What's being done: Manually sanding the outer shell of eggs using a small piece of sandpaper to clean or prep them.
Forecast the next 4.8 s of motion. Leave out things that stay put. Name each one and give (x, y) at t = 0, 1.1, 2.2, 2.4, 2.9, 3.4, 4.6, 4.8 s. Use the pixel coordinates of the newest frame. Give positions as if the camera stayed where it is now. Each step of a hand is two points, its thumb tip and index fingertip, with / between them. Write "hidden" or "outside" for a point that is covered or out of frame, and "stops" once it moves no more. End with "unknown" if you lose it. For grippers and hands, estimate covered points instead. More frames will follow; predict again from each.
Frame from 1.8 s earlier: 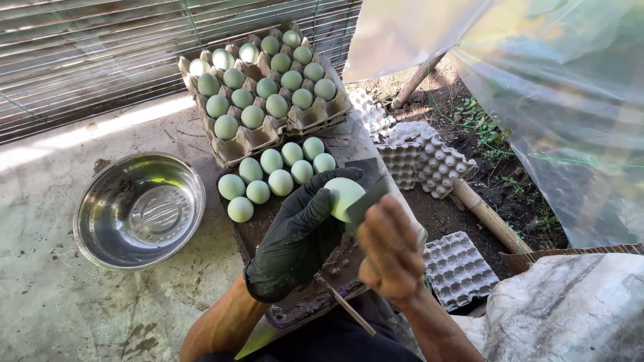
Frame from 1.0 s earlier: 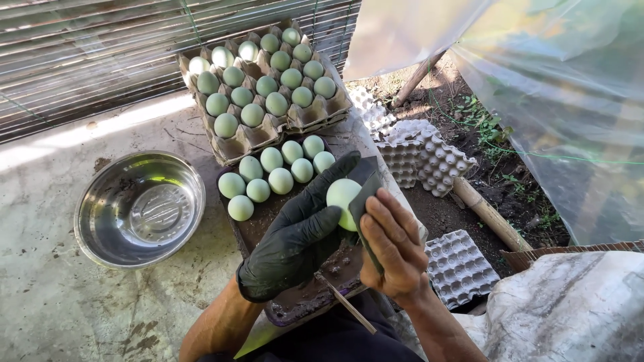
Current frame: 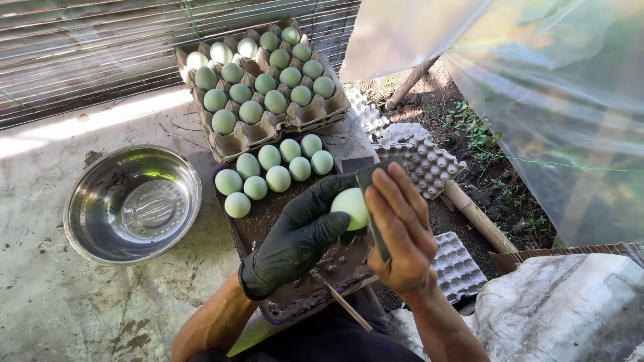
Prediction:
pale green egg: (350, 209) (354, 222) (349, 213) (348, 212) (348, 207) (354, 204) (353, 209) (352, 211)
dark sandpaper piece: (378, 198) (387, 213) (390, 207) (383, 216) (381, 213) (381, 214) (390, 205) (381, 209)
left hand: (348, 219)/(363, 176) (350, 232)/(365, 198) (343, 231)/(361, 186) (341, 231)/(360, 188) (348, 224)/(355, 187) (343, 210)/(358, 170) (347, 220)/(362, 179) (346, 226)/(360, 182)
right hand: (369, 210)/(372, 194) (373, 235)/(379, 215) (372, 220)/(382, 212) (368, 231)/(374, 226) (369, 261)/(369, 224) (367, 236)/(368, 228) (377, 222)/(386, 209) (371, 231)/(374, 219)

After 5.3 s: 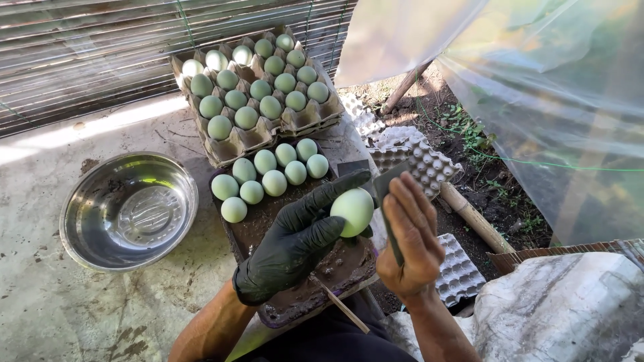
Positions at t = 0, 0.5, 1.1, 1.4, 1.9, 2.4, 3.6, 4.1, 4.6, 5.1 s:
dark sandpaper piece: (390, 201) (390, 206) (378, 218) (370, 215) (383, 206) (372, 211) (380, 200) (374, 213) (378, 203) (371, 213)
left hand: (343, 223)/(358, 177) (358, 236)/(362, 192) (356, 231)/(359, 181) (357, 235)/(352, 190) (358, 233)/(351, 189) (354, 224)/(345, 179) (341, 214)/(360, 185) (358, 214)/(365, 181) (358, 239)/(355, 194) (353, 236)/(361, 190)
right hand: (387, 219)/(388, 204) (396, 224)/(392, 209) (376, 227)/(376, 211) (366, 237)/(361, 220) (390, 222)/(383, 204) (372, 222)/(367, 210) (383, 209)/(381, 191) (379, 231)/(358, 216) (384, 218)/(365, 200) (371, 238)/(362, 222)

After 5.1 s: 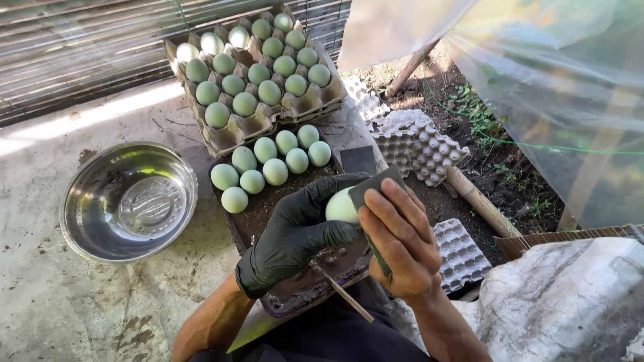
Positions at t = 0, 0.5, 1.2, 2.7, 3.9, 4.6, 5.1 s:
pale green egg: (346, 207) (349, 211) (346, 205) (341, 193) (350, 198) (347, 200) (344, 205)
dark sandpaper piece: (373, 204) (376, 199) (378, 194) (362, 209) (380, 183) (366, 200) (357, 202)
left hand: (355, 229)/(363, 180) (377, 237)/(371, 186) (368, 228)/(363, 178) (350, 215)/(348, 163) (352, 215)/(348, 160) (368, 223)/(359, 165) (369, 227)/(363, 170)
right hand: (373, 230)/(364, 214) (376, 220)/(356, 209) (381, 211)/(363, 196) (365, 226)/(345, 215) (386, 198)/(365, 180) (365, 227)/(346, 215) (360, 245)/(335, 229)

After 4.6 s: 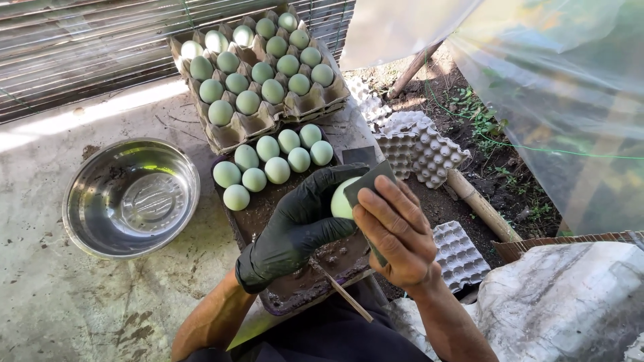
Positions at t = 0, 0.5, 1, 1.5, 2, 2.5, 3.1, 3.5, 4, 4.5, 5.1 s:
pale green egg: (350, 199) (347, 203) (354, 210) (354, 209) (354, 212) (354, 213) (351, 200) (353, 195) (351, 195) (350, 203) (351, 208)
dark sandpaper piece: (369, 199) (360, 201) (379, 193) (380, 190) (379, 189) (374, 193) (387, 199) (381, 198) (378, 195) (374, 189) (361, 196)
left hand: (370, 222)/(363, 164) (372, 226)/(367, 169) (373, 238)/(373, 189) (373, 236)/(373, 188) (376, 240)/(377, 191) (371, 238)/(375, 193) (373, 227)/(370, 174) (363, 199)/(365, 150) (362, 219)/(354, 155) (379, 229)/(369, 168) (377, 229)/(373, 174)
right hand: (368, 226)/(348, 214) (362, 244)/(338, 228) (381, 224)/(358, 209) (381, 213)/(362, 205) (383, 213)/(362, 202) (381, 232)/(357, 210) (394, 212)/(378, 200) (386, 215)/(370, 198) (382, 212)/(365, 190) (381, 207)/(354, 194) (362, 230)/(335, 216)

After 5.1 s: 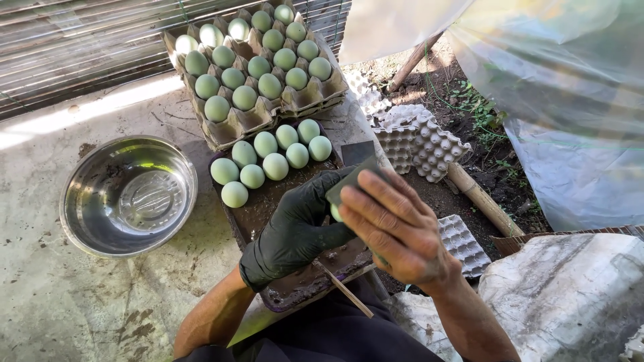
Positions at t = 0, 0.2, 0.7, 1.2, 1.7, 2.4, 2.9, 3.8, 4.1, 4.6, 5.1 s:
pale green egg: (347, 204) (352, 206) (354, 207) (354, 205) (353, 204) (348, 196) (344, 194) (345, 188) (345, 189) (343, 190) (344, 185)
dark sandpaper piece: (357, 192) (366, 188) (368, 186) (370, 185) (373, 183) (388, 185) (382, 181) (387, 177) (381, 175) (377, 188) (368, 199)
left hand: (374, 225)/(369, 169) (375, 230)/(375, 181) (374, 232)/(373, 182) (373, 228)/(372, 183) (372, 223)/(369, 178) (366, 223)/(357, 169) (365, 222)/(364, 165) (355, 196)/(354, 154) (355, 196)/(353, 156) (351, 190)/(356, 163) (342, 181)/(355, 154)
right hand: (359, 226)/(331, 212) (370, 217)/(344, 202) (371, 215)/(345, 200) (372, 214)/(348, 200) (374, 208)/(351, 193) (397, 216)/(375, 189) (394, 191)/(373, 173) (385, 196)/(363, 179) (383, 192)/(364, 174) (374, 209)/(364, 187) (362, 230)/(349, 212)

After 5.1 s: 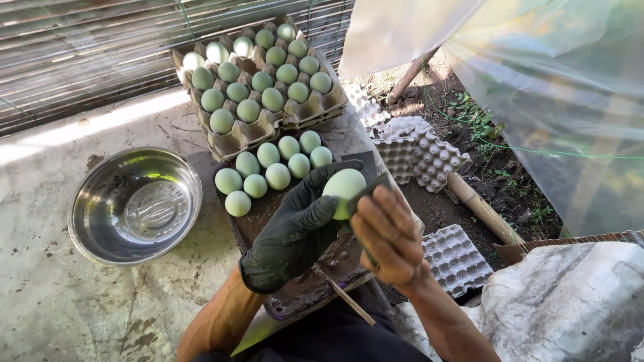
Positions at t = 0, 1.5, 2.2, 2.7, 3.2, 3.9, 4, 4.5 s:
dark sandpaper piece: (368, 207) (383, 197) (381, 196) (388, 189) (376, 192) (373, 192) (356, 207) (380, 192)
left hand: (343, 190)/(355, 164) (337, 188)/(346, 165) (346, 192)/(348, 159) (352, 200)/(342, 167) (347, 190)/(352, 161) (348, 181)/(357, 166) stops
right hand: (362, 237)/(350, 220) (384, 216)/(372, 195) (382, 219)/(365, 199) (391, 204)/(376, 182) (379, 213)/(360, 195) (364, 214)/(354, 199) (347, 232)/(333, 223) (376, 208)/(368, 195)

